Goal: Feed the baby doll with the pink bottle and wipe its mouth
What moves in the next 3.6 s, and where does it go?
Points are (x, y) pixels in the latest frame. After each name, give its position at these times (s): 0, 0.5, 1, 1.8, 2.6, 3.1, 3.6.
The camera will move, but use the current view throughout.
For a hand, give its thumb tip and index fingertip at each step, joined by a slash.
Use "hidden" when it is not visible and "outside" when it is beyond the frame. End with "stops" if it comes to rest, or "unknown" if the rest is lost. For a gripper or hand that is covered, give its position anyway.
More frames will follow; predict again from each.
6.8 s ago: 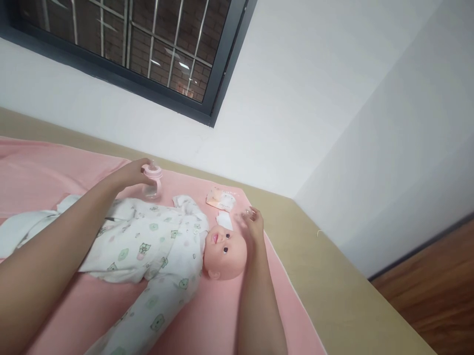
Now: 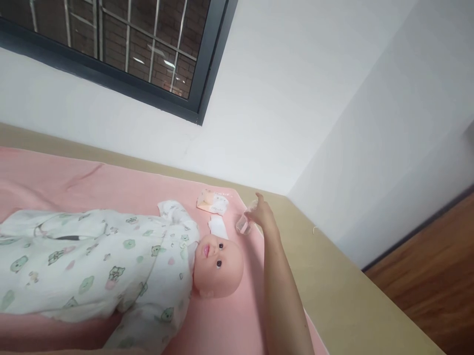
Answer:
pink baby bottle: (245, 220) (245, 220) (230, 195) (154, 200) (122, 185) (122, 191) (122, 194)
clear bottle cap: (253, 206) (252, 207) (253, 188) (220, 187) (237, 211) (241, 217) (244, 214)
right hand: (248, 215)/(258, 193) (247, 216)/(258, 191) (236, 197)/(258, 166) (207, 197)/(227, 163) unknown

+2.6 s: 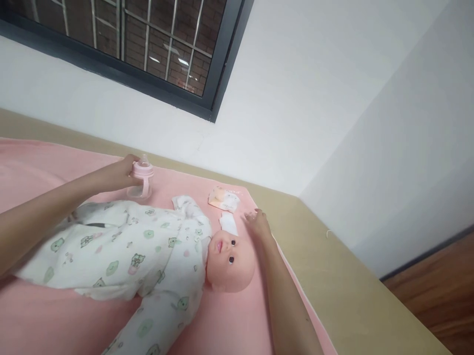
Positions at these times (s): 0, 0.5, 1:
left hand: (145, 183)/(139, 162) (139, 189)/(136, 173) (137, 171)/(131, 146)

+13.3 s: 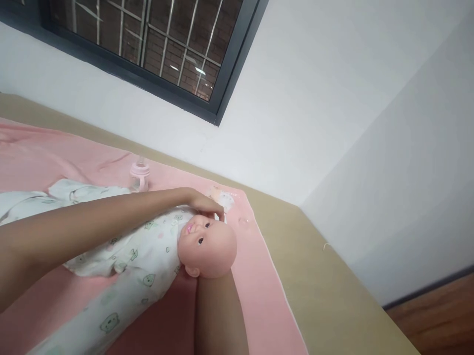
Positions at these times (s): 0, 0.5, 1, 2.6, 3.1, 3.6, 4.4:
white tissue: (220, 217) hidden hidden (194, 230) (194, 235) (193, 233) (197, 228)

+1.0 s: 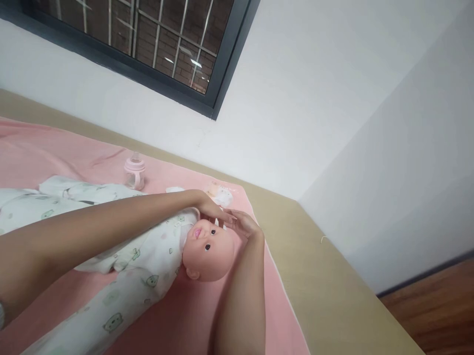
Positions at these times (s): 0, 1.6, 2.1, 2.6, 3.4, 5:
right hand: (229, 212)/(225, 212) (239, 187)/(230, 182) (222, 206)/(217, 204) stops

